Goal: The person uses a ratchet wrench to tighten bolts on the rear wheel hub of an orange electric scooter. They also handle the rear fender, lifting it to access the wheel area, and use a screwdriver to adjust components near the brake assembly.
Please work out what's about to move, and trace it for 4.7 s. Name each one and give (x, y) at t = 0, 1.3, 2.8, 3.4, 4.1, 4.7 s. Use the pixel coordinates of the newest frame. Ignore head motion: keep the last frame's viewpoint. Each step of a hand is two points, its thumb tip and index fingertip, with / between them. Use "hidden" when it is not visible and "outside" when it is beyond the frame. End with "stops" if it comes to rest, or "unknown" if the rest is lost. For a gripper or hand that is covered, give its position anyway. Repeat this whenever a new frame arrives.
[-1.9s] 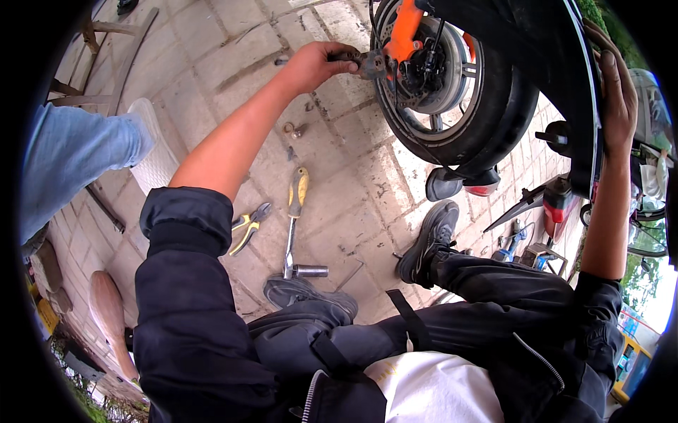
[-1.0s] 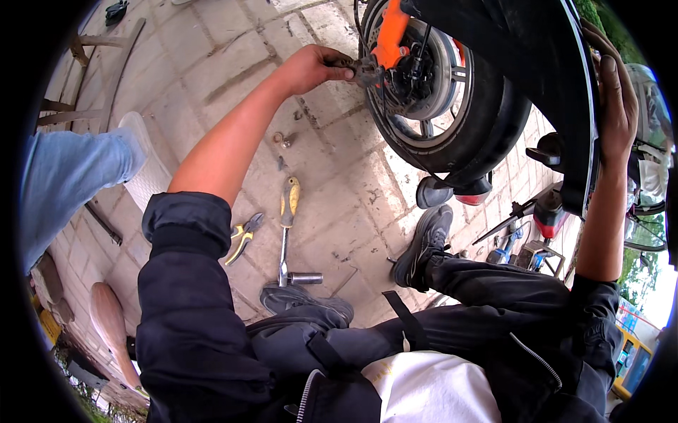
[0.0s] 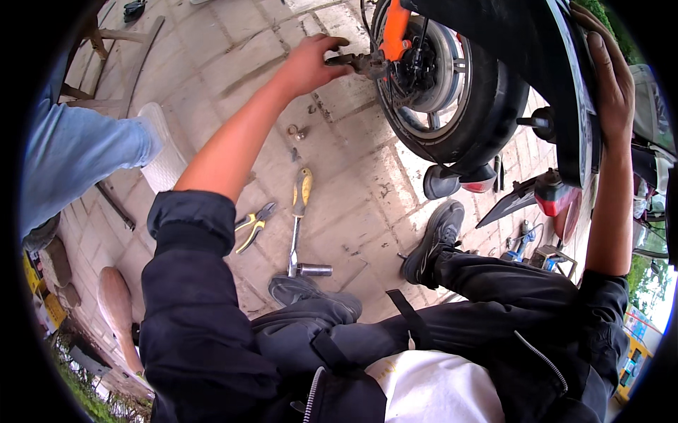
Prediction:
metal washer ring: (292, 130) (314, 80) (366, 66) hidden hidden hidden
metal axle nut: (300, 136) (300, 136) hidden (298, 132) (370, 66) (369, 66)
left hand: (345, 66)/(343, 52) (295, 82)/(327, 71) (371, 72)/(370, 60) (301, 138)/(301, 126) (366, 55)/(366, 67) (367, 61)/(360, 66)
right hand: (596, 43)/(577, 20) (584, 34)/(569, 21) stops

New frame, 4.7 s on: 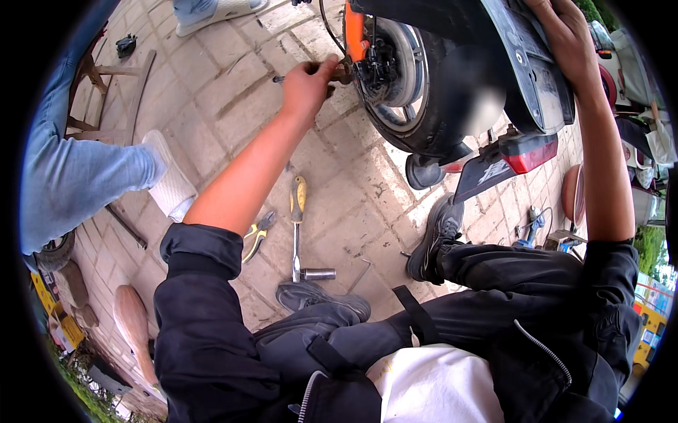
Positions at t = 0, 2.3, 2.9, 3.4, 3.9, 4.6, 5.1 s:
left hand: (341, 68)/(336, 73) (340, 63)/(343, 80) (339, 62)/(347, 77) (341, 62)/(344, 77) (344, 58)/(346, 70) (340, 62)/(350, 80) (339, 69)/(335, 80)

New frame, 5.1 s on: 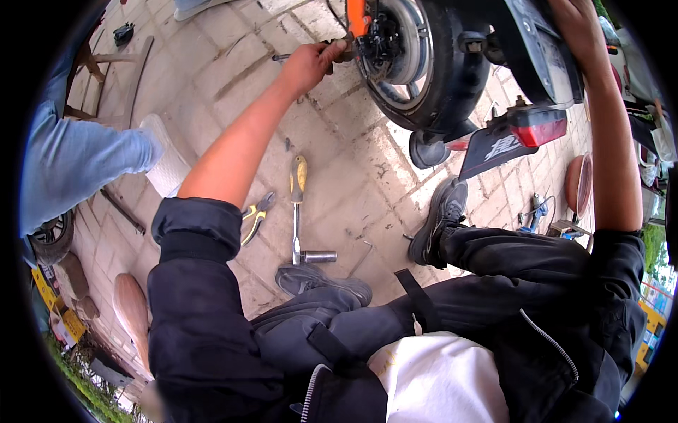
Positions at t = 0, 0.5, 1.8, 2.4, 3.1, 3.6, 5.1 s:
ratchet wrench with yellow-grey handle and socket: (297, 209) (297, 209) (270, 155) (251, 151) (295, 134) (298, 127) (314, 118)
left hand: (342, 48)/(337, 60) (299, 246)/(300, 244) (263, 105)/(277, 117) (281, 124)/(261, 124) (285, 55)/(288, 75) (290, 40)/(300, 61) (307, 44)/(306, 67)

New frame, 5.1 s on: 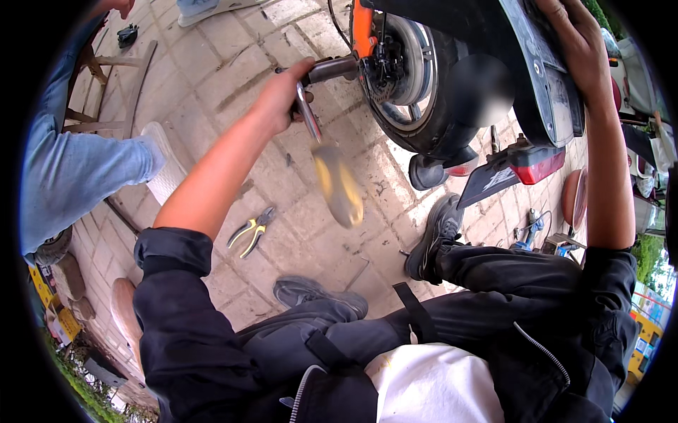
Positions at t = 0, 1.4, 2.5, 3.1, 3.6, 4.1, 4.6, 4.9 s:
ratchet wrench with yellow-grey handle and socket: (316, 135) (323, 146) (318, 146) (319, 152) (311, 152) (313, 151) (316, 150) (319, 150)
metal kickstand with bracket: (318, 63) (330, 72) (332, 85) (333, 86) (326, 92) (341, 97) (346, 103) (351, 103)
left hand: (311, 59)/(309, 82) (302, 92)/(314, 76) (308, 66)/(296, 66) (313, 91)/(297, 92) (314, 97)/(294, 96) stops
right hand: outside (545, 5)/outside (312, 72)/(315, 70) (290, 92)/(289, 92) (318, 102)/(312, 104) (350, 116)/(335, 123) (398, 110)/(351, 123) (384, 113)/(362, 122)

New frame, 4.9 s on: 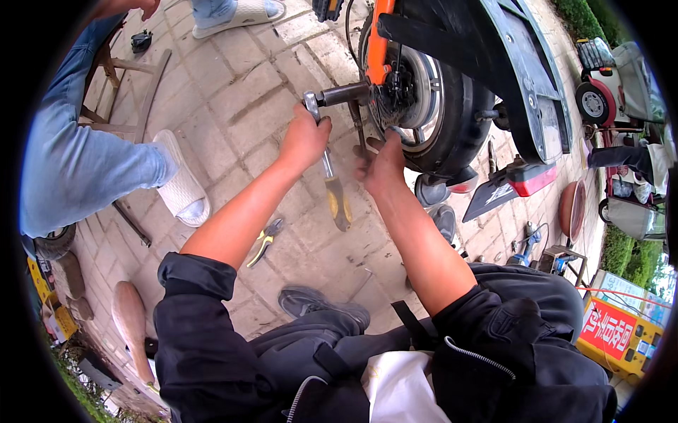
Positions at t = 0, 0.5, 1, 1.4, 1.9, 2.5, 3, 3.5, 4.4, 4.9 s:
ratchet wrench with yellow-grey handle and socket: (327, 165) (331, 135) (329, 164) (332, 164) (325, 156) (330, 161) (321, 158) (318, 147) (333, 161) (316, 153)
left hand: (327, 119)/(306, 110) (330, 94)/(331, 106) (356, 192)/(333, 182) (356, 181)/(349, 187) (345, 181)/(336, 181) (354, 181)/(349, 188) (343, 185)/(334, 185) (332, 175)/(319, 167) (352, 168)/(347, 178) (329, 155)/(326, 170)

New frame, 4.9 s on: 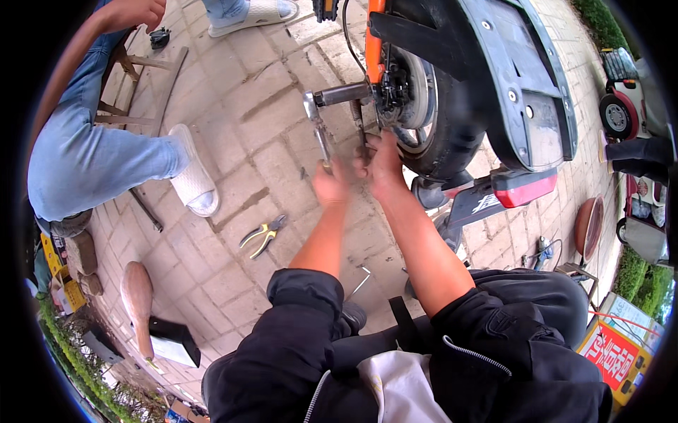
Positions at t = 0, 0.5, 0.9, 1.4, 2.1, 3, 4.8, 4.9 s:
left hand: (335, 154)/(334, 169) (342, 157)/(339, 182) (336, 162)/(325, 173) (349, 145)/(352, 165) (332, 153)/(329, 167) (334, 159)/(331, 175) (326, 143)/(332, 168) (327, 130)/(339, 159)

